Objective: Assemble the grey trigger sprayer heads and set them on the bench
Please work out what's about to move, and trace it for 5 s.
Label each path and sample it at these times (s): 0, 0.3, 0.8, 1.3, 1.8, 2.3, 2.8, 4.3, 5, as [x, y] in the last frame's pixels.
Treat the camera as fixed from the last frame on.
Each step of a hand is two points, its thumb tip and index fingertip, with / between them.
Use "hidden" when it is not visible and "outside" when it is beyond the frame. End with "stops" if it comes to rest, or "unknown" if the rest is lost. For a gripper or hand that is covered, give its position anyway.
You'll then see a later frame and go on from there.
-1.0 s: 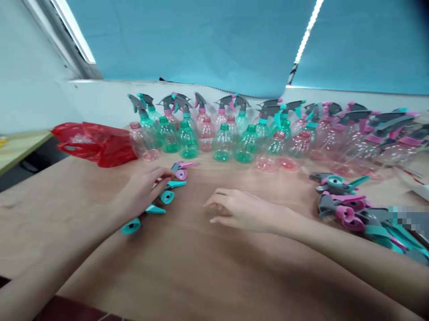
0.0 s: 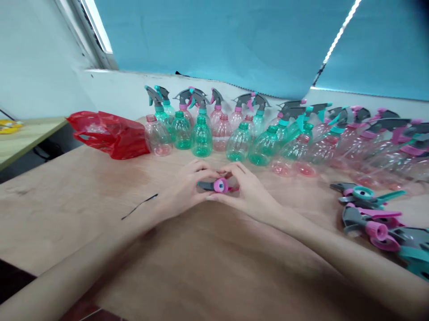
grey and pink trigger sprayer head: [217, 185] [217, 191] [273, 204] [300, 220] [311, 253] [310, 253] [319, 257] [308, 248] [316, 245]
grey and teal trigger sprayer head: [180, 187] [180, 187] [232, 193] [237, 192] stops
left hand: [221, 194]/[221, 183] [191, 183]/[196, 176] [244, 195]/[242, 195] [315, 234]/[308, 209] [332, 269]/[317, 253] [328, 268]/[321, 240] [335, 269]/[332, 274] [319, 254]/[318, 230] [322, 251]/[318, 229]
right hand: [212, 200]/[217, 177] [219, 199]/[221, 188] [281, 216]/[280, 204] [312, 227]/[315, 211] [326, 254]/[320, 261] [329, 248]/[328, 257] [337, 263]/[349, 255] [334, 236]/[331, 250] [326, 233]/[328, 241]

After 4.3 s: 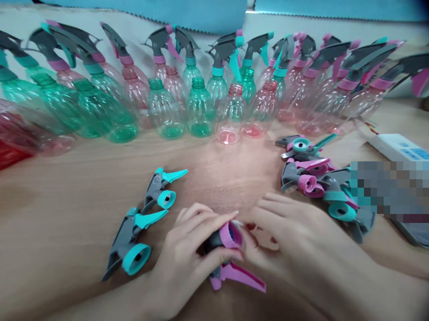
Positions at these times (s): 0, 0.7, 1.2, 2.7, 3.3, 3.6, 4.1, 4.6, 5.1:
grey and pink trigger sprayer head: [226, 245] [225, 248] [222, 246] [229, 260] [229, 260] [235, 282] [252, 308] [358, 292] [376, 250]
left hand: [238, 248]/[240, 218] [235, 250]/[232, 225] [235, 253]/[228, 226] [244, 267]/[240, 238] [244, 265]/[230, 241] [247, 279]/[237, 256] [256, 290]/[249, 227] [267, 227]/[261, 205] [211, 253]/[220, 244]
right hand: [252, 225]/[250, 240] [237, 230]/[240, 238] [253, 229]/[254, 254] [248, 255]/[246, 269] [235, 253]/[243, 262] [250, 279]/[241, 282] [274, 310]/[246, 290] [321, 278]/[309, 253] [340, 204]/[326, 195]

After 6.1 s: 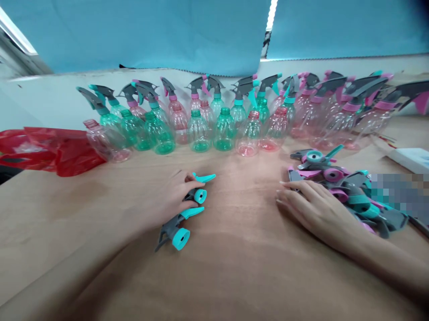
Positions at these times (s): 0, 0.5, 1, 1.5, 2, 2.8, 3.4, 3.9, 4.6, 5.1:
grey and teal trigger sprayer head: [196, 192] [240, 206] [258, 242] [256, 241] [252, 237] [255, 225] [254, 226] [253, 227] [253, 231] [252, 232]
left hand: [198, 200]/[205, 188] [243, 215]/[249, 200] [263, 253]/[266, 238] [254, 250]/[261, 234] [254, 243]/[253, 239] [254, 237]/[260, 232] [255, 238]/[256, 226] [253, 239]/[256, 226] [254, 239]/[254, 231] [251, 243]/[252, 230]
right hand: [288, 206]/[281, 199] [270, 211]/[265, 213] [274, 239]/[279, 237] [270, 248]/[270, 229] [284, 248]/[276, 249] [277, 243]/[260, 258] [285, 229]/[279, 222] [274, 229]/[268, 235] [279, 236]/[265, 241] [263, 233]/[245, 225]

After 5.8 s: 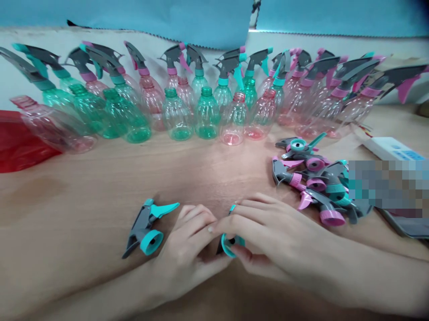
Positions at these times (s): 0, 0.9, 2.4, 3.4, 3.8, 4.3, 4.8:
grey and teal trigger sprayer head: [229, 240] [231, 229] [286, 168] [291, 175] stops
grey and teal trigger sprayer head: [145, 227] [145, 227] [145, 227] [148, 234] [193, 223] [209, 219] [202, 215]
left hand: [228, 243]/[227, 241] [231, 241]/[235, 218] [281, 210]/[285, 194] [153, 251]/[163, 232] [204, 235]/[201, 217] [222, 231]/[216, 208] [214, 227]/[209, 208]
right hand: [238, 243]/[224, 247] [259, 267]/[249, 252] [307, 176]/[300, 172] [195, 215]/[201, 210] [220, 221]/[219, 228] [235, 220]/[239, 243] [216, 212]/[206, 227]

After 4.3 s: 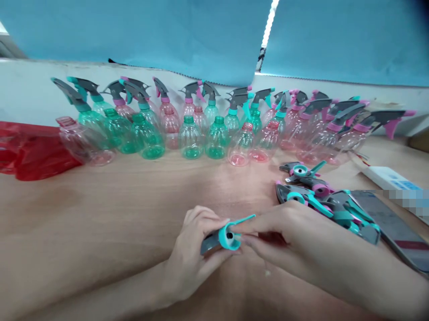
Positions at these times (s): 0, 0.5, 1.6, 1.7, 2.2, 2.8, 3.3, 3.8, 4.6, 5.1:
grey and teal trigger sprayer head: [224, 237] [218, 233] [228, 246] [228, 246] [230, 245] [227, 232] [225, 234] [227, 234] [227, 234] [229, 238]
left hand: [236, 251]/[231, 227] [229, 246]/[225, 226] [236, 258]/[235, 239] [236, 256]/[235, 239] [239, 253]/[238, 240] [232, 243]/[234, 225] [234, 245]/[230, 230] [235, 244]/[233, 228] [234, 244]/[234, 228] [236, 249]/[238, 231]
right hand: [250, 240]/[254, 264] [233, 231]/[223, 245] [241, 250]/[239, 250] [243, 249]/[239, 256] [243, 244]/[236, 257] [255, 232]/[250, 250] [245, 237]/[240, 247] [249, 240]/[241, 251] [247, 234]/[240, 244] [250, 229]/[241, 246]

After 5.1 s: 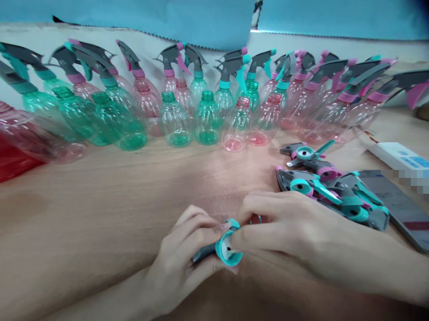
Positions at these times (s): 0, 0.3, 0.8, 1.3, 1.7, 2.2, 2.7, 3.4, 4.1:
grey and pink trigger sprayer head: [329, 214] [329, 214] [329, 214] [329, 214] [329, 214] [329, 214] [324, 211] [305, 216] [299, 221]
grey and teal trigger sprayer head: [302, 185] [302, 185] [302, 185] [302, 185] [302, 185] [302, 185] [324, 178] [273, 179] [266, 189]
grey and teal trigger sprayer head: [223, 247] [222, 247] [224, 250] [223, 247] [236, 263] [379, 165] hidden hidden hidden
pile of trigger sprayer heads: [329, 185] [329, 185] [329, 185] [329, 185] [329, 185] [329, 185] [399, 187] [328, 183] [329, 190]
left hand: [233, 261]/[234, 239] [234, 264]/[233, 241] [233, 260]/[233, 240] [228, 258]/[227, 236] [237, 264]/[234, 246] [273, 213]/[278, 192] [332, 154]/[317, 152] [313, 162]/[305, 144] [304, 159]/[316, 156]
right hand: [249, 238]/[238, 257] [243, 247]/[235, 257] [246, 249]/[241, 259] [246, 268]/[240, 257] [249, 285]/[240, 264] [362, 174]/[360, 161] [363, 215]/[370, 164] [313, 204]/[314, 160] [302, 207]/[300, 160]

